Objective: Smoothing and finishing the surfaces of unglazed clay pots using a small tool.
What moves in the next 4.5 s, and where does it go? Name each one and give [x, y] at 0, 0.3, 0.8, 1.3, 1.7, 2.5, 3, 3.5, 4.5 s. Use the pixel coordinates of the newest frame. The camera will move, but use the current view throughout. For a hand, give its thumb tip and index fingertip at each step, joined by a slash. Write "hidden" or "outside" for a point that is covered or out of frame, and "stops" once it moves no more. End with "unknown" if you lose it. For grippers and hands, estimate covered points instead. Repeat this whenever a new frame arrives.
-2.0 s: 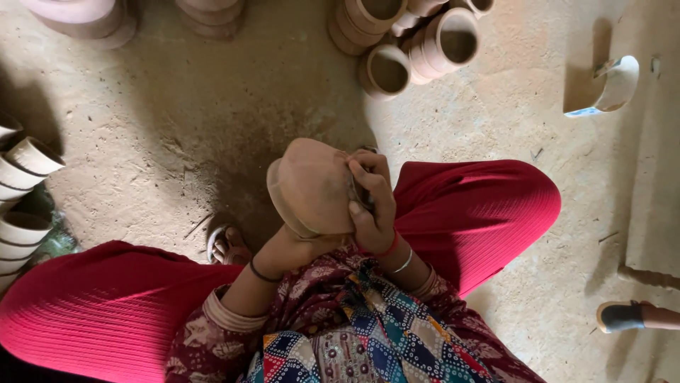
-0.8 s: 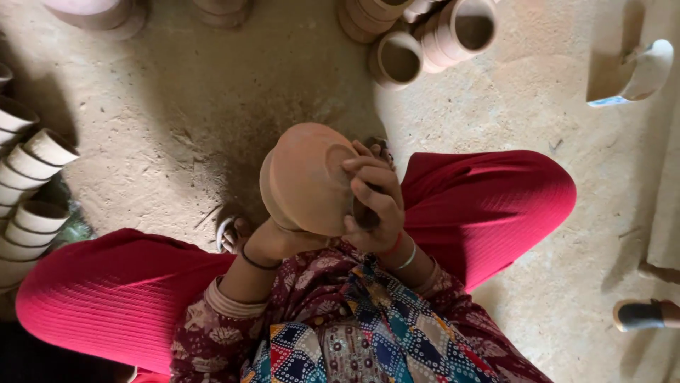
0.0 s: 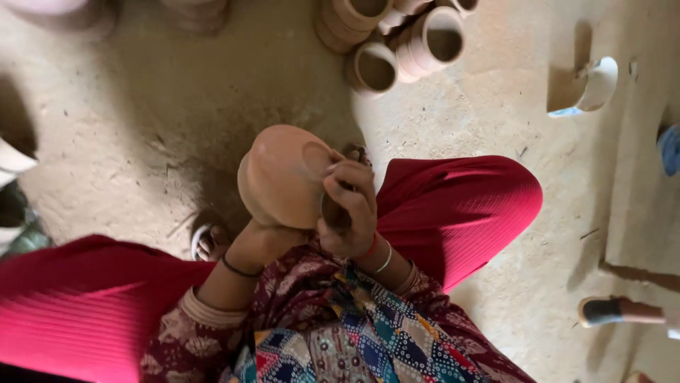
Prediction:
small unglazed clay pot: [287, 177] [295, 190] [290, 169] [311, 192] [293, 167] [306, 170] [328, 191] [306, 170] [318, 173]
small round metal scraping tool: [334, 210] [330, 178] [334, 209] [328, 154] [349, 206] [350, 157] [348, 140] [346, 123] [376, 121]
left hand: [303, 229]/[313, 196] [313, 241]/[329, 225] [293, 223]/[309, 190] [325, 235]/[333, 215] [298, 217]/[308, 183] [321, 222]/[332, 202] [320, 238]/[334, 219] [317, 182]/[317, 190] [310, 177]/[311, 191]
right hand: [326, 202]/[327, 176] [323, 179]/[321, 149] [326, 200]/[327, 177] [316, 157]/[313, 140] [335, 206]/[341, 178] [351, 158]/[346, 138] [343, 134]/[322, 129] [360, 128]/[341, 106] [385, 131]/[374, 104]

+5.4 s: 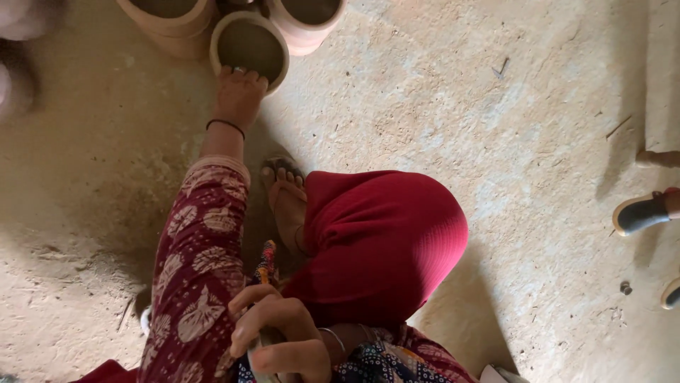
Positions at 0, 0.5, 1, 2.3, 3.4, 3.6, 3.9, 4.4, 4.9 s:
small unglazed clay pot: [250, 52] [266, 53] [259, 43] [269, 137] stops
small round metal scraping tool: [270, 356] [274, 344] [285, 339] [217, 349] outside [224, 369] outside [211, 376] [215, 381]
left hand: [256, 91]/[259, 92] [246, 93]/[249, 68] [271, 77]/[272, 77] outside outside outside outside outside outside/[124, 382]
right hand: [285, 367]/[268, 345] [287, 362]/[267, 320] [298, 355]/[281, 312] [236, 347]/[208, 319] outside/[197, 356] [226, 376]/[206, 356] outside outside/[176, 376] [214, 364]/outside

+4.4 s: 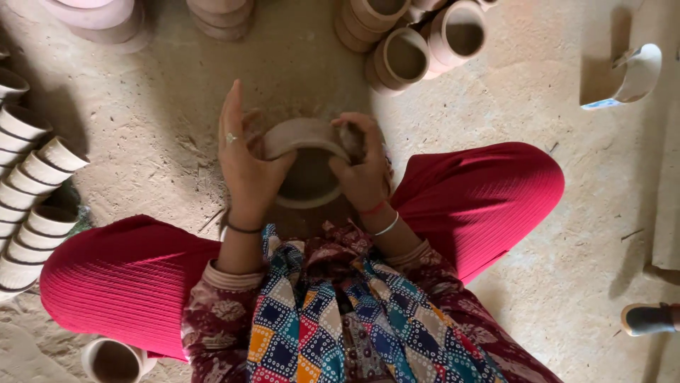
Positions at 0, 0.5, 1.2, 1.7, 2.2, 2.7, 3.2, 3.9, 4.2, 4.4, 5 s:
wide unglazed clay pot: [304, 163] [320, 169] [303, 140] [314, 182] [326, 146] [256, 131] [270, 118] [263, 127] [251, 123] [254, 123] [293, 136]
small round metal scraping tool: [351, 140] [347, 151] [355, 133] [299, 152] [382, 115] [329, 180] [305, 181] [313, 166] [325, 157] [323, 175] [297, 170]
left hand: [296, 152]/[240, 89] [288, 174]/[291, 122] [288, 166]/[260, 120] [287, 162]/[277, 118] [272, 142]/[284, 122] [206, 161]/[235, 108] [234, 156]/[255, 117] [259, 159]/[226, 108] [225, 153]/[222, 112] [192, 145]/[235, 101] [241, 134]/[274, 115]
right hand: [333, 159]/[339, 119] [342, 149]/[330, 128] [355, 140]/[361, 105] [317, 152]/[301, 129] [368, 129]/[379, 93] [328, 194]/[335, 155] [309, 183]/[313, 145] [315, 172]/[305, 147] [333, 162]/[314, 140] [320, 182]/[317, 141] [294, 187]/[287, 148]

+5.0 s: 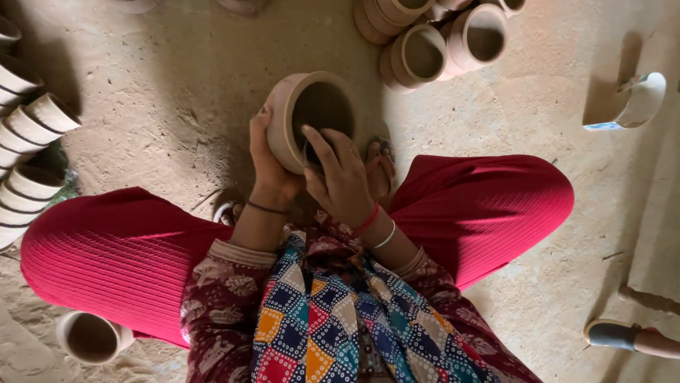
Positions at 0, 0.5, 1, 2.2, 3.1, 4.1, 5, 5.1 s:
wide unglazed clay pot: [311, 120] [331, 121] [322, 120] [354, 170] [276, 110] [313, 137] [307, 141] [305, 136]
small round metal scraping tool: [316, 155] [309, 143] [331, 186] [403, 110] [331, 171] [342, 157] [343, 162] [336, 155]
left hand: [259, 111]/[293, 96] [293, 127]/[312, 113] [262, 100]/[311, 89] [346, 153]/[312, 174] [240, 114]/[251, 145] [302, 135]/[299, 171] [284, 130]/[289, 170] [291, 132]/[293, 170]
right hand: [309, 172]/[309, 131] [313, 149]/[316, 114] [322, 191]/[321, 155] [405, 122]/[394, 99] [319, 177]/[335, 146] [318, 158]/[340, 129] [316, 164]/[340, 130] [312, 160]/[335, 126]

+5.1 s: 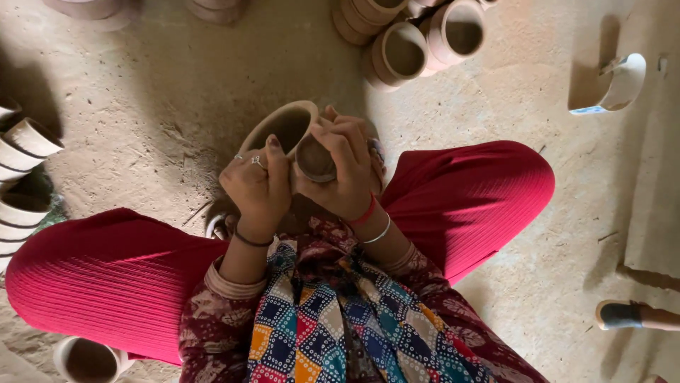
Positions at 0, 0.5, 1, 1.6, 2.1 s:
wide unglazed clay pot: [285, 141] [292, 152] [267, 140] [330, 158] [315, 148]
small round metal scraping tool: [316, 159] [321, 183] [309, 180] [325, 172] [339, 165]
left hand: [270, 138]/[276, 176] [253, 135]/[253, 180] [217, 114]/[244, 132] [294, 150]/[283, 171] [306, 142]/[299, 178]
right hand: [292, 165]/[312, 130] [296, 188]/[315, 151] [294, 184]/[307, 155] [360, 140]/[355, 122] [321, 169]/[343, 129]

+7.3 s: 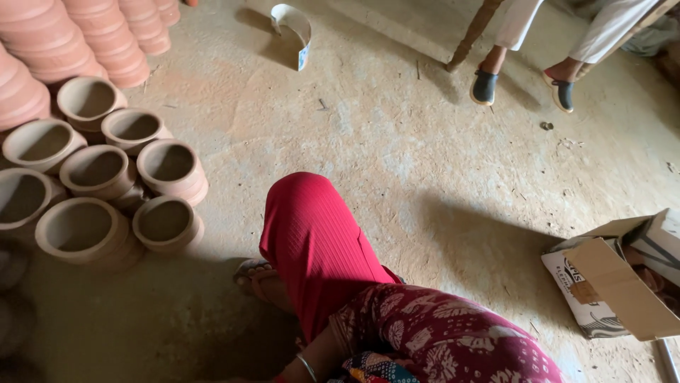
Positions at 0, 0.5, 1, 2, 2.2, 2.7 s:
wide unglazed clay pot: hidden hidden outside [179, 377] [184, 367] [216, 341]
small round metal scraping tool: hidden hidden hidden [189, 357] outside hidden

